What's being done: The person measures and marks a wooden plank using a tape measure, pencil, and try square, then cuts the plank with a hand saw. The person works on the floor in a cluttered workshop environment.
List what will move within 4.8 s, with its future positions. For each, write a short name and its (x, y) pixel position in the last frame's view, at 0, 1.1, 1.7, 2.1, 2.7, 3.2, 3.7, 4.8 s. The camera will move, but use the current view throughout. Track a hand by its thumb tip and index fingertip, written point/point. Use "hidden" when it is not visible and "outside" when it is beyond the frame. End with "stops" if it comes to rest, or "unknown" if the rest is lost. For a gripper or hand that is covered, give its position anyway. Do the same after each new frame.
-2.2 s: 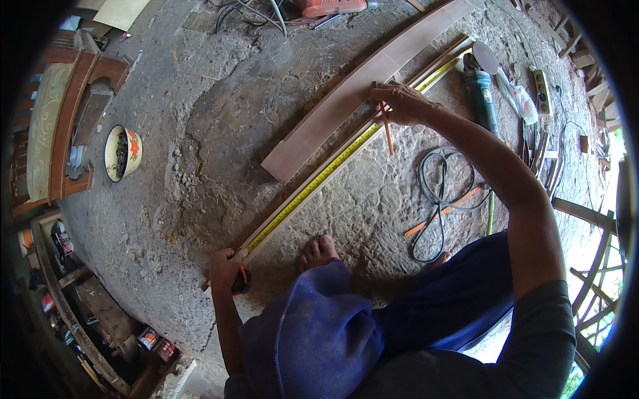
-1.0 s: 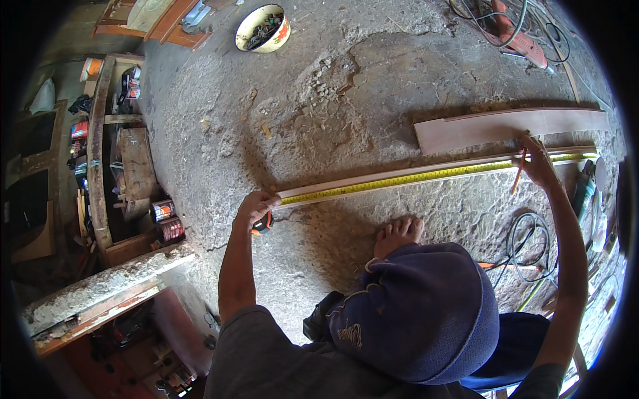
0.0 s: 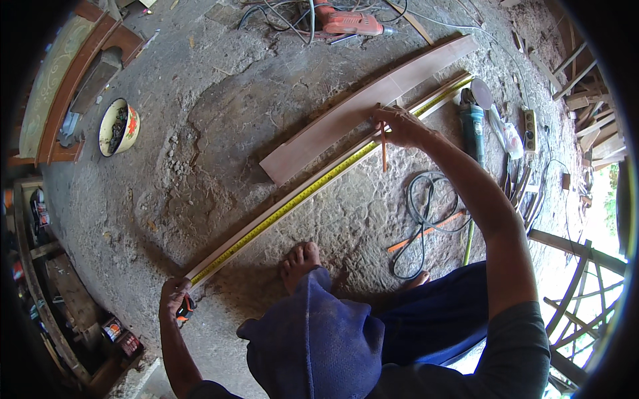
orange pencil: (383, 145) (386, 148) (387, 145) (349, 153) (328, 154) (323, 167) (311, 187) (310, 185)
right hand: (373, 139)/(376, 124) (374, 142)/(377, 128) (378, 134)/(379, 121) (299, 164)/(294, 169) (290, 171)/(291, 175) (294, 187)/(295, 185) (288, 202)/(287, 200) (287, 204)/(288, 200)

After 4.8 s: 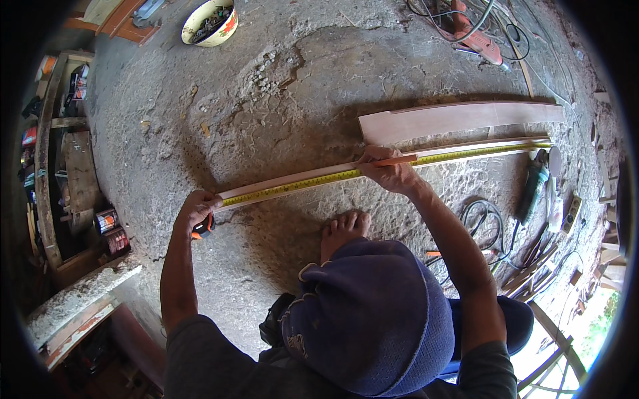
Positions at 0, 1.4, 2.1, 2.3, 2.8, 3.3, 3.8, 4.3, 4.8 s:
orange and black tape measure: (203, 226) (217, 225) (216, 226) (216, 226) (216, 227) (216, 227) (201, 227) (415, 125) (434, 129)
orange pencil: (391, 161) (285, 189) (283, 187) (283, 186) (283, 186) (282, 185) (324, 185) (434, 148) (486, 141)
left hand: (223, 202)/(217, 205) (226, 203)/(222, 204) (227, 202)/(222, 205) (227, 203)/(221, 206) (227, 202)/(222, 206) (227, 202)/(222, 205) (216, 205)/(210, 215) (310, 199)/(310, 190) (356, 216)/(358, 203)
right hand: (363, 167)/(362, 164) (262, 192)/(263, 189) (264, 189)/(267, 188) (264, 190)/(267, 188) (263, 190)/(267, 187) (263, 189)/(266, 187) (307, 192)/(310, 207) (429, 140)/(413, 144) (482, 132)/(470, 135)

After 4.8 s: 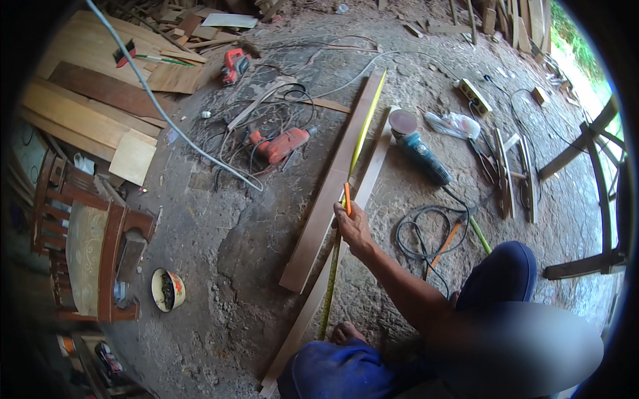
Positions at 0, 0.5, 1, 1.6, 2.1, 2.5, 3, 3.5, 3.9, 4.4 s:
orange and black tape measure: (342, 214) (342, 190) (331, 294) (322, 281) (363, 277) (369, 269) stops
orange pencil: (347, 200) (355, 198) (339, 231) (333, 252) (336, 240) (312, 185) (439, 343) (536, 286) (585, 263) (495, 265)
left hand: (342, 328)/(339, 319) (350, 323)/(343, 312) (348, 296)/(328, 274) (337, 260)/(323, 249) (302, 292)/(314, 277) (363, 303)/(354, 284) (371, 330)/(352, 306) (482, 368)/(468, 359) outside outside
right hand: (337, 204)/(338, 212) (340, 202)/(332, 212) (324, 246)/(328, 256) (335, 270)/(338, 269) (345, 252)/(345, 246) (324, 207)/(317, 193) (427, 368)/(420, 369) (529, 317)/(527, 324) (584, 277)/(578, 280) (511, 294)/(500, 294)

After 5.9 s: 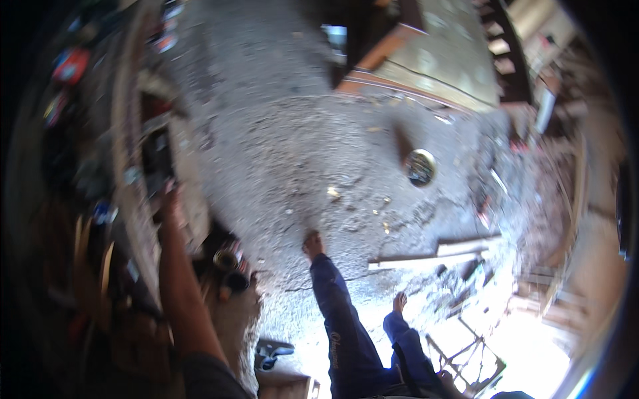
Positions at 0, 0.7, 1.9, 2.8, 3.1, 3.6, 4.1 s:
orange pencil: hidden (417, 372) (445, 325) (460, 292) (457, 287) (433, 274) (417, 273)
metal try square: hidden (162, 149) (457, 308) (465, 272) (462, 266) (434, 260) (417, 260)
long narrow pale wooden plank: (424, 262) (424, 262) (424, 262) (438, 247) (451, 239) (434, 238) (436, 243)
long narrow pale wooden plank: hidden hidden hidden hidden (472, 243) (451, 241) (455, 246)
left hand: (180, 185)/(173, 179) (139, 166)/(136, 164) (443, 303)/(439, 303) (394, 264)/(397, 256) (416, 256)/(420, 249) (402, 263)/(400, 254) (411, 265)/(408, 262)
right hand: (442, 354)/(443, 353) (413, 378)/(411, 380) (445, 329)/(450, 322) (460, 284)/(459, 278) (455, 282)/(454, 278) (431, 272)/(430, 269) (413, 274)/(409, 275)

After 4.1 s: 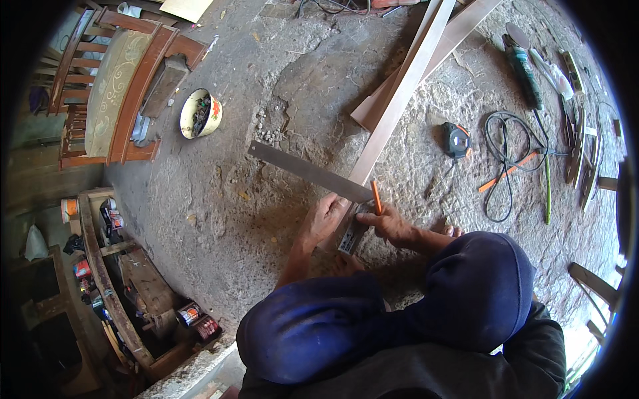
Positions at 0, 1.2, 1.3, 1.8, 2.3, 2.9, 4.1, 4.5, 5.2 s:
orange pencil: (377, 199) (373, 200) (373, 200) (373, 199) (416, 183) (390, 193) (414, 157) (412, 162) (398, 177)
metal try square: (334, 184) (327, 179) (327, 179) (329, 179) (322, 177) (322, 182) (361, 136) (358, 136) (340, 153)
long narrow pale wooden plank: (399, 78) (405, 76) (405, 75) (404, 76) hidden hidden (453, 40) stops
left hand: (343, 200)/(345, 198) (352, 195)/(350, 195) (353, 194)/(350, 194) (351, 194)/(349, 194) (344, 194)/(341, 197) (340, 197)/(337, 202) (313, 223)/(308, 226) (358, 154)/(356, 155) (362, 168)/(357, 177)
right hand: (359, 212)/(360, 218) (352, 218)/(350, 218) (352, 218)/(351, 217) (352, 217)/(350, 212) (396, 171)/(383, 192) (374, 195)/(370, 188) (398, 155)/(390, 155) (396, 157)/(388, 157) (383, 172)/(375, 172)

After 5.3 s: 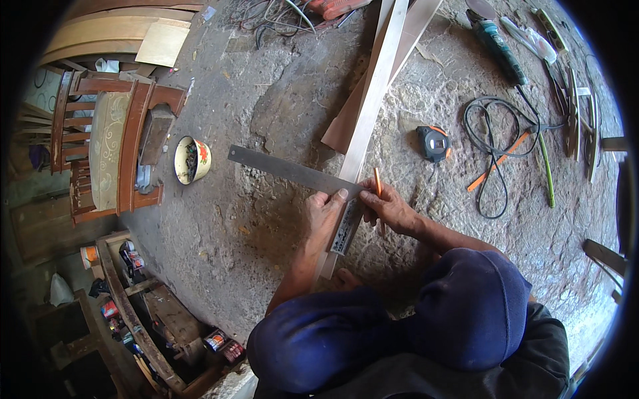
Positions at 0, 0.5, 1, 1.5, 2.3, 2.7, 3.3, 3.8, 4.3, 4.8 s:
orange pencil: (378, 195) (378, 196) (393, 180) (377, 186) (371, 203) (401, 171) (386, 179) (384, 195) (387, 198) (390, 187)
metal try square: (318, 181) (317, 182) (313, 186) (311, 190) (315, 202) (339, 152) (328, 183) (319, 193) stops
long narrow pale wooden plank: (364, 125) (365, 125) (364, 125) (364, 126) (365, 127) (359, 138) (366, 146) stops
left hand: (342, 192)/(340, 201) (344, 195)/(337, 208) (341, 196)/(330, 209) (336, 199)/(330, 212) (335, 211)/(332, 222) (315, 268)/(313, 272) (344, 206)/(349, 197) (347, 206)/(351, 208) (351, 201)/(347, 215) (347, 201)/(342, 218)
right hand: (362, 193)/(356, 194) (361, 195)/(355, 196) (384, 159)/(369, 171) (359, 191)/(356, 188) (358, 209)/(356, 207) (381, 165)/(376, 164) (372, 192)/(366, 193) (367, 204)/(361, 207) (368, 203)/(362, 205) (374, 184)/(369, 188)

